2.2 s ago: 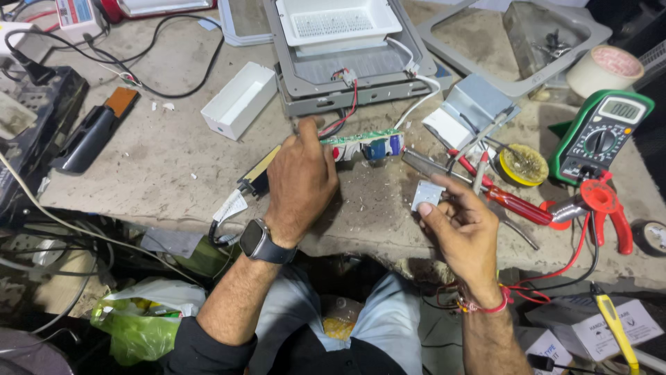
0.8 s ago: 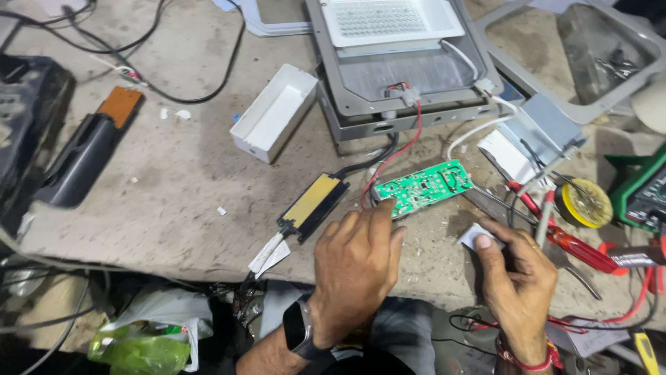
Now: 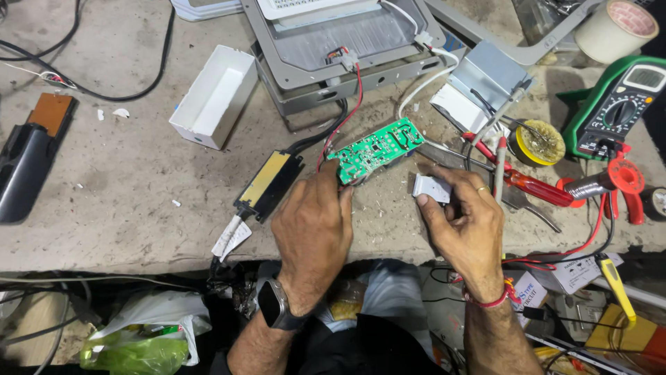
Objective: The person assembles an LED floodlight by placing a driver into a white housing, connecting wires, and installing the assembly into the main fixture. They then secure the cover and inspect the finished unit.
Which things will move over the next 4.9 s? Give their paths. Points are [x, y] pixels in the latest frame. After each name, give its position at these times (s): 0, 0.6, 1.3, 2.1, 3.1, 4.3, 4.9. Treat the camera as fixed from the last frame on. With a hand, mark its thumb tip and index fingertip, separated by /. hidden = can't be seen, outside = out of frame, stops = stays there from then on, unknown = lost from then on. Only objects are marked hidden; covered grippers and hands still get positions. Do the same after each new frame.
small silver metal plate: [432, 189] [422, 190] [423, 198] [425, 215] [421, 222] [425, 217] [423, 213]
left hand: [351, 192]/[334, 161] [366, 214]/[356, 206] [417, 212]/[412, 190] [411, 209]/[404, 207] [425, 234]/[418, 200] [413, 231]/[421, 202] [411, 220]/[412, 203]
right hand: [423, 199]/[435, 170] [421, 208]/[435, 179] [426, 207]/[430, 187] [435, 208]/[430, 194] [434, 210]/[433, 197] [433, 215]/[434, 197] [427, 227]/[434, 191]

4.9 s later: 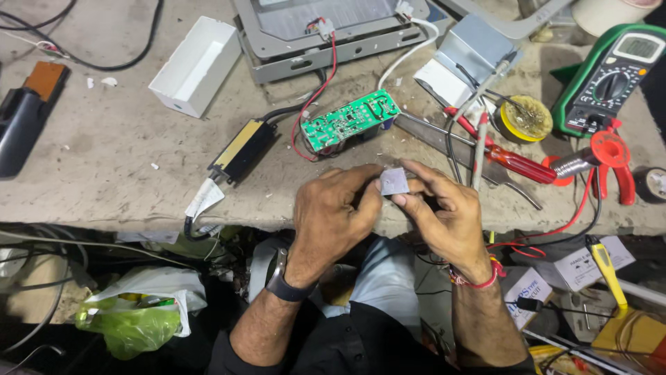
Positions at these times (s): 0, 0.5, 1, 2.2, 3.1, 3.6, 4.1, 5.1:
small silver metal plate: [393, 181] [397, 171] [401, 173] [395, 178] [390, 184] [373, 185] [368, 189] [362, 206]
red-handled pliers: [616, 177] [616, 177] [616, 177] [616, 177] [612, 170] [617, 166] [578, 190] [464, 262]
left hand: [377, 185]/[379, 168] [407, 196]/[385, 157] [398, 187]/[386, 158] [398, 198]/[384, 162] [394, 190]/[385, 185] [377, 196]/[375, 172] [366, 183]/[369, 172] [362, 191]/[369, 183]
right hand: [401, 198]/[408, 162] [410, 186]/[408, 152] [411, 190]/[405, 159] [421, 179]/[412, 185] [636, 170]/[649, 166] [639, 167]/[654, 167] outside [465, 288]/[444, 257]

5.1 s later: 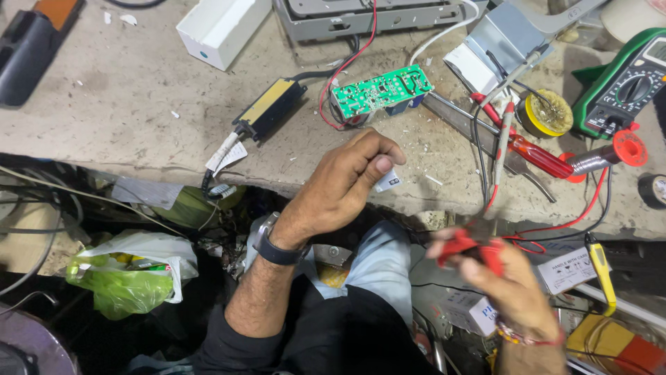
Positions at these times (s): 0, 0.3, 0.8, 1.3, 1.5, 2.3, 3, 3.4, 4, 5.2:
green driver circuit board: [382, 92] [382, 92] [382, 92] [382, 92] [382, 92] [382, 92] [382, 92] [382, 92] [382, 92] [415, 56]
small silver metal plate: [386, 179] [385, 169] [387, 155] [419, 264] [404, 264] [465, 271] [469, 257] hidden hidden hidden
white plastic driver housing: [224, 23] [224, 23] [224, 23] [224, 23] [224, 23] [224, 23] [224, 23] [224, 23] [224, 23] [301, 139]
red-handled pliers: [473, 246] [540, 215] [642, 168] [647, 186] stops
left hand: [390, 163]/[395, 157] [403, 184]/[388, 160] [402, 155]/[392, 144] [420, 254]/[416, 249] [403, 256]/[401, 252] [314, 252]/[301, 266] [327, 274]/[311, 278] [328, 280]/[314, 286] [212, 30]/outside [286, 179]/[248, 117]
right hand: [473, 270]/[451, 242] [637, 205]/[636, 199] [665, 151]/outside [400, 271]/[414, 242] [398, 276]/[404, 256] [469, 272]/[476, 267] [478, 259]/[483, 261] [492, 235]/[497, 244] [464, 232]/[466, 242] [436, 76]/[485, 15]

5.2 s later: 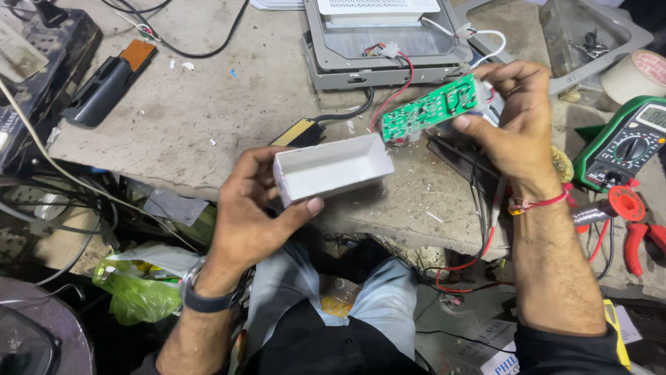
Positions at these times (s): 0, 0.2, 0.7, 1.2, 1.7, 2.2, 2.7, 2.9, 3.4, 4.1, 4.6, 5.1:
green driver circuit board: [432, 108] [462, 88] [492, 91] [421, 104] [378, 128] [391, 119] [395, 125] [408, 118] [410, 118] [403, 126] [408, 124] [409, 124]
white plastic driver housing: [333, 170] [325, 153] [394, 127] [397, 137] [385, 142] [394, 135] [394, 131] [406, 121] [407, 122] [402, 130] stops
left hand: [318, 200]/[293, 149] [327, 181]/[298, 126] [380, 158]/[373, 109] [388, 167]/[374, 128] [387, 163]/[370, 114] [381, 164]/[361, 116] [381, 134]/[365, 121] [389, 119]/[380, 88] [382, 117]/[372, 99] [377, 118]/[363, 99] [398, 132]/[381, 110] [400, 128]/[389, 109]
right hand: [451, 125]/[492, 80] [476, 101]/[529, 48] [540, 96]/[517, 68] [443, 104]/[420, 85] [400, 143]/[379, 109] [401, 128]/[402, 116] [425, 123]/[411, 102] [449, 87]/[462, 60] [422, 141]/[429, 108] [417, 131]/[426, 111] [429, 135]/[426, 109] [448, 131]/[441, 104]

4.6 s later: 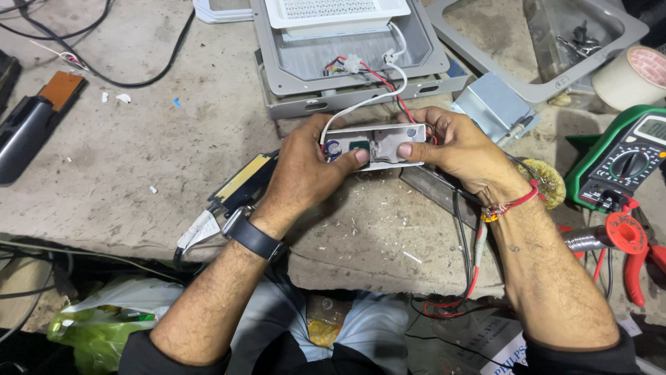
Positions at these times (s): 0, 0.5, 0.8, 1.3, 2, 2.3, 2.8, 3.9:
left hand: [363, 157]/[344, 129] [364, 154]/[352, 128] [356, 143]/[340, 125] [323, 128]/[328, 106] [324, 173]/[329, 133] [319, 174]/[314, 156] [339, 188]/[326, 142] [338, 186]/[327, 161]
right hand: [401, 153]/[398, 120] [421, 150]/[412, 116] [427, 142]/[418, 108] [421, 130]/[419, 102] [424, 149]/[425, 143] [423, 150]/[428, 147] [433, 143]/[428, 141] [422, 142]/[416, 137]

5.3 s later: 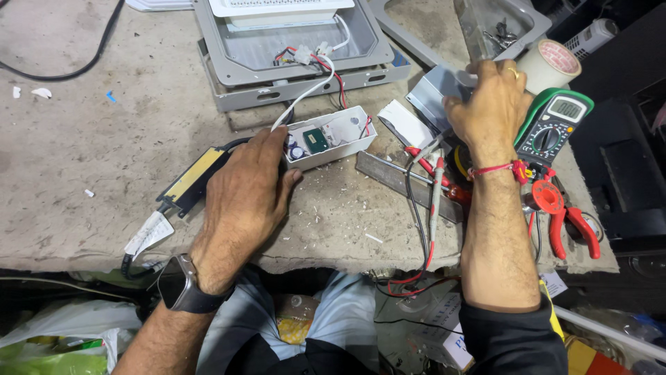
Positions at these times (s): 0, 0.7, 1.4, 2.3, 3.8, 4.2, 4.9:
green driver circuit board: [327, 138] [328, 142] [313, 144] hidden hidden hidden hidden
white plastic driver housing: [329, 139] [328, 143] [310, 148] [307, 161] [318, 162] [311, 159] [300, 162]
white plastic housing lid: [405, 124] [408, 123] [325, 122] [305, 134] [335, 137] [331, 137] [310, 139]
left hand: [300, 174]/[280, 125] [297, 181]/[275, 122] [299, 178]/[268, 137] [297, 180]/[283, 167] [296, 184]/[290, 146] [300, 192]/[286, 143] [306, 175]/[268, 119]
right hand: [447, 104]/[470, 74] [414, 139]/[429, 115] [340, 128]/[341, 118] [306, 160]/[295, 118] [317, 172]/[296, 131] [309, 171]/[290, 118] [316, 157]/[300, 130]

